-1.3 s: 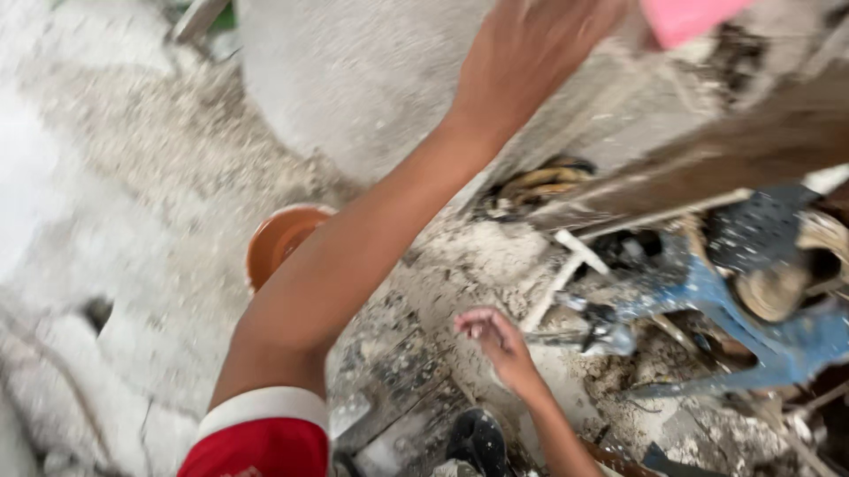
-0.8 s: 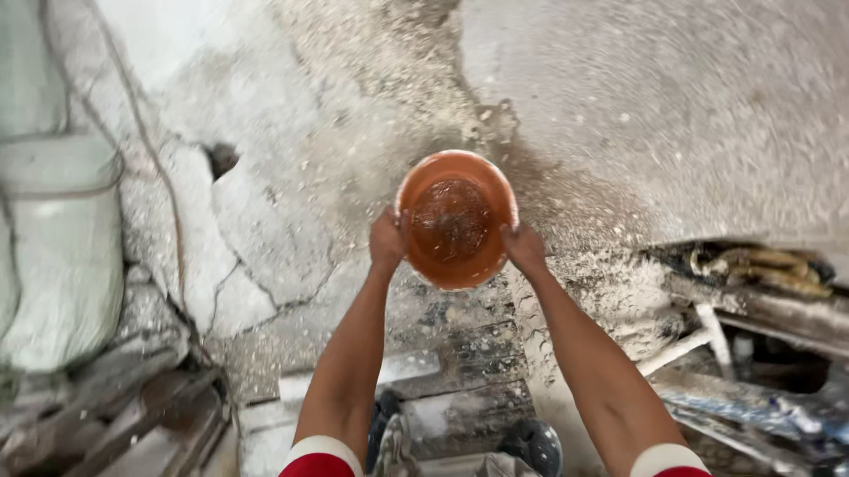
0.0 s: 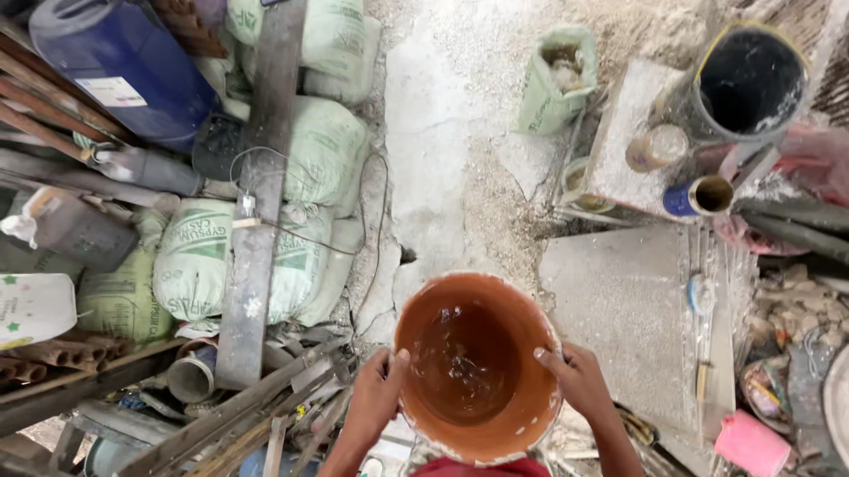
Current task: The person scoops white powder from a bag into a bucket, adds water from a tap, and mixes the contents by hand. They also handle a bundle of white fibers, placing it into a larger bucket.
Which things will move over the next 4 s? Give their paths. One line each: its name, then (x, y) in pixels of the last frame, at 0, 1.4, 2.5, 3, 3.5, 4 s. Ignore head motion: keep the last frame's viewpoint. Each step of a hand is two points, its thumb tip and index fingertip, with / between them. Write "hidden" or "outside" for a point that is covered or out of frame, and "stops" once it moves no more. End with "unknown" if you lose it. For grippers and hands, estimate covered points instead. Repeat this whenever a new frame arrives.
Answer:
orange plastic basin: (478, 367) outside outside outside outside outside
left hand: (404, 355)/(404, 374) outside outside outside outside outside
right hand: (541, 354)/(546, 364) outside outside outside outside outside

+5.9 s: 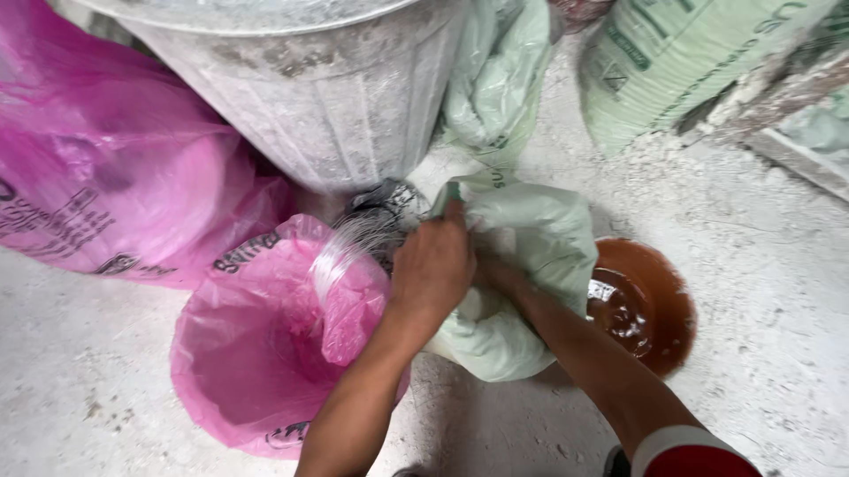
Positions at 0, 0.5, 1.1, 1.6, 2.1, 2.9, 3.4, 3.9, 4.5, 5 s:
open green sack of white powder: (504, 276) (524, 287) (508, 284) (504, 285) (517, 287) (499, 270) (506, 280) stops
left hand: (462, 231)/(449, 196) (488, 228)/(464, 190) (511, 237)/(507, 220) (535, 250)/(511, 225) (446, 263)/(449, 196) (437, 236)/(447, 179) (470, 235)/(477, 186) (477, 232)/(479, 178) (471, 225)/(474, 174) (468, 269)/(481, 209)
right hand: (465, 274)/(465, 266) (467, 285)/(459, 269) (557, 309)/(549, 290) (593, 313)/(589, 295) (502, 291)/(493, 276) (451, 266)/(467, 250) (475, 309)/(476, 292) (473, 284)/(470, 254) (621, 273)/(595, 264) (600, 278)/(591, 269)

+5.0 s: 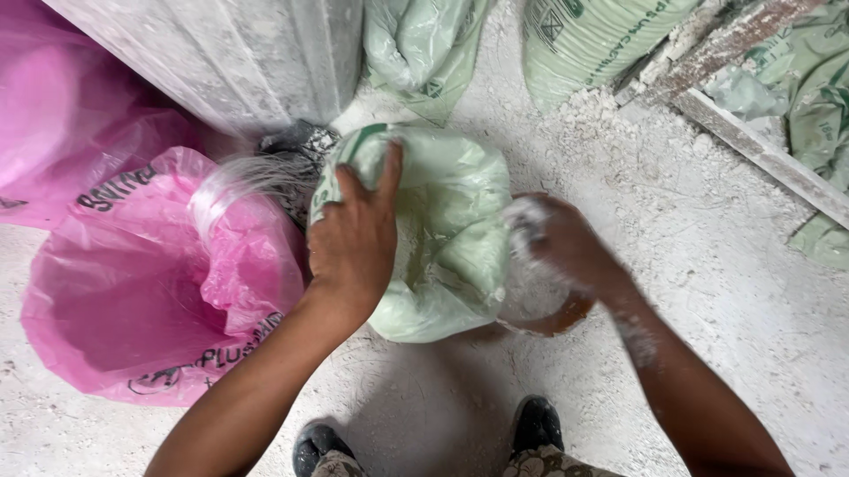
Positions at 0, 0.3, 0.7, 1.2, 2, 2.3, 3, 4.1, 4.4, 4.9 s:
open green sack of white powder: (418, 232) (376, 193) (392, 218) (398, 224) (417, 230) (427, 230) (398, 210) (419, 234) stops
left hand: (372, 214)/(387, 149) (281, 159)/(291, 110) (325, 185)/(331, 134) (329, 202)/(342, 143) (369, 193)/(373, 151) (366, 188)/(371, 147) (304, 151)/(327, 114) (382, 205)/(370, 174) (380, 194)/(373, 155) (378, 196)/(363, 154)
right hand: (518, 232)/(514, 223) (379, 214)/(387, 196) (368, 278)/(370, 261) (379, 260)/(383, 242) (497, 244)/(483, 217) (542, 236)/(524, 226) (394, 242)/(371, 219) (380, 288)/(369, 272) (481, 272)/(468, 259) (555, 270)/(542, 255)

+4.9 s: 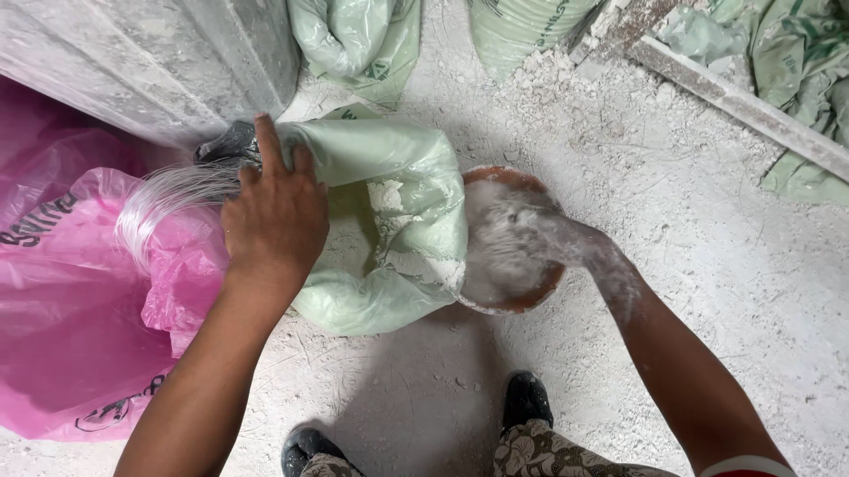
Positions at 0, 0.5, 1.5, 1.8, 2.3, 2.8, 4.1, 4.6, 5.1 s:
open green sack of white powder: (371, 225) (368, 226) (369, 231) (369, 229) (367, 216) (361, 221) (320, 216) (285, 209) (280, 205)
left hand: (315, 190)/(293, 148) (286, 213)/(303, 170) (277, 210)/(297, 168) (278, 207)/(296, 164) (257, 247)/(232, 163) (279, 246)/(250, 164) (410, 290)/(416, 249) (394, 260)/(384, 203) (428, 290)/(409, 238)
right hand: (521, 242)/(508, 229) (317, 209)/(327, 189) (488, 218)/(486, 200) (504, 223)/(504, 206) (334, 222)/(326, 214) (320, 220)/(314, 207) (494, 260)/(484, 247) (509, 218)/(508, 213) (518, 233)/(511, 213)

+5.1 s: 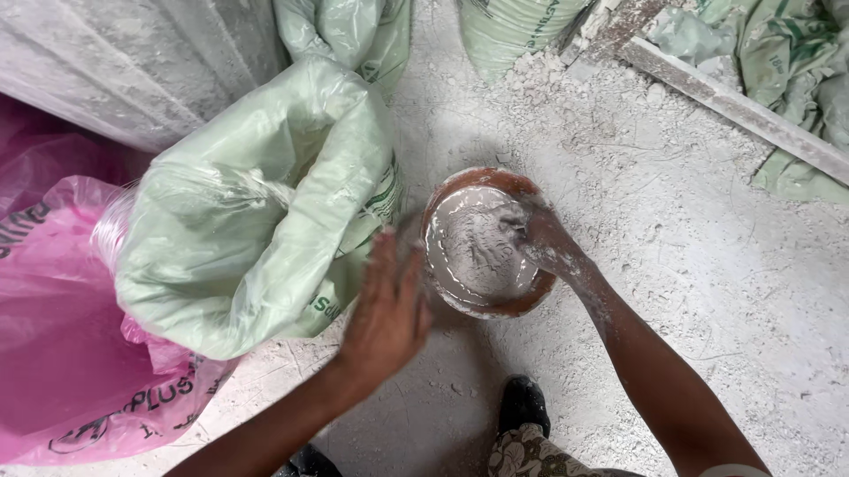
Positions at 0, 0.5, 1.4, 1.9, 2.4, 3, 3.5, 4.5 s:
orange plastic basin: (490, 242) (491, 243) outside hidden hidden hidden outside outside
left hand: (422, 295)/(403, 244) (448, 255)/(435, 257) outside unknown
right hand: (511, 236)/(504, 216) (531, 204)/(541, 214) outside unknown

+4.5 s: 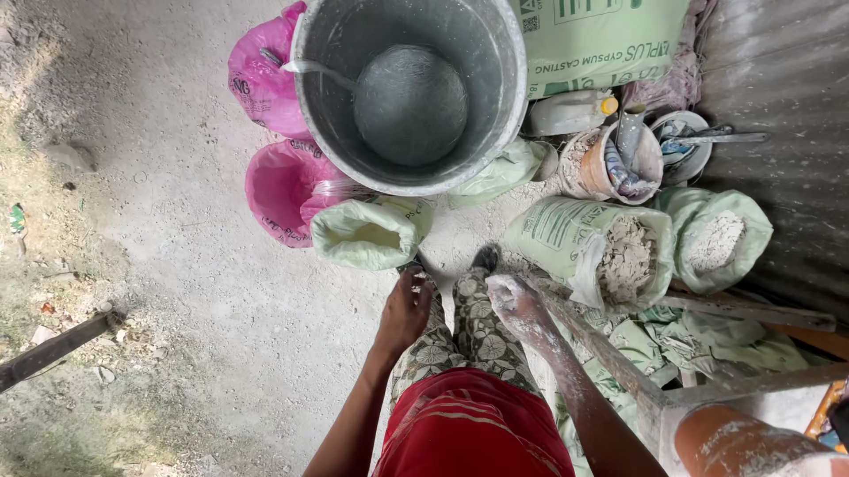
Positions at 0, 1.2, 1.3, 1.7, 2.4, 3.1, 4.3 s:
bundle of white fibers: (410, 106) (410, 106) (410, 106) (410, 103) outside (421, 58) (417, 79)
left hand: (429, 286)/(420, 272) (444, 128)/(429, 87) (439, 161)/(440, 120) (426, 144)/(430, 139) (390, 69)/(389, 47) (418, 148)/(409, 128) (416, 140)/(412, 129)
right hand: (493, 299)/(492, 280) (473, 186)/(466, 172) (475, 188)/(469, 174) (469, 180)/(470, 171) (470, 183)/(473, 164) (467, 185)/(469, 164) (463, 194)/(464, 168)

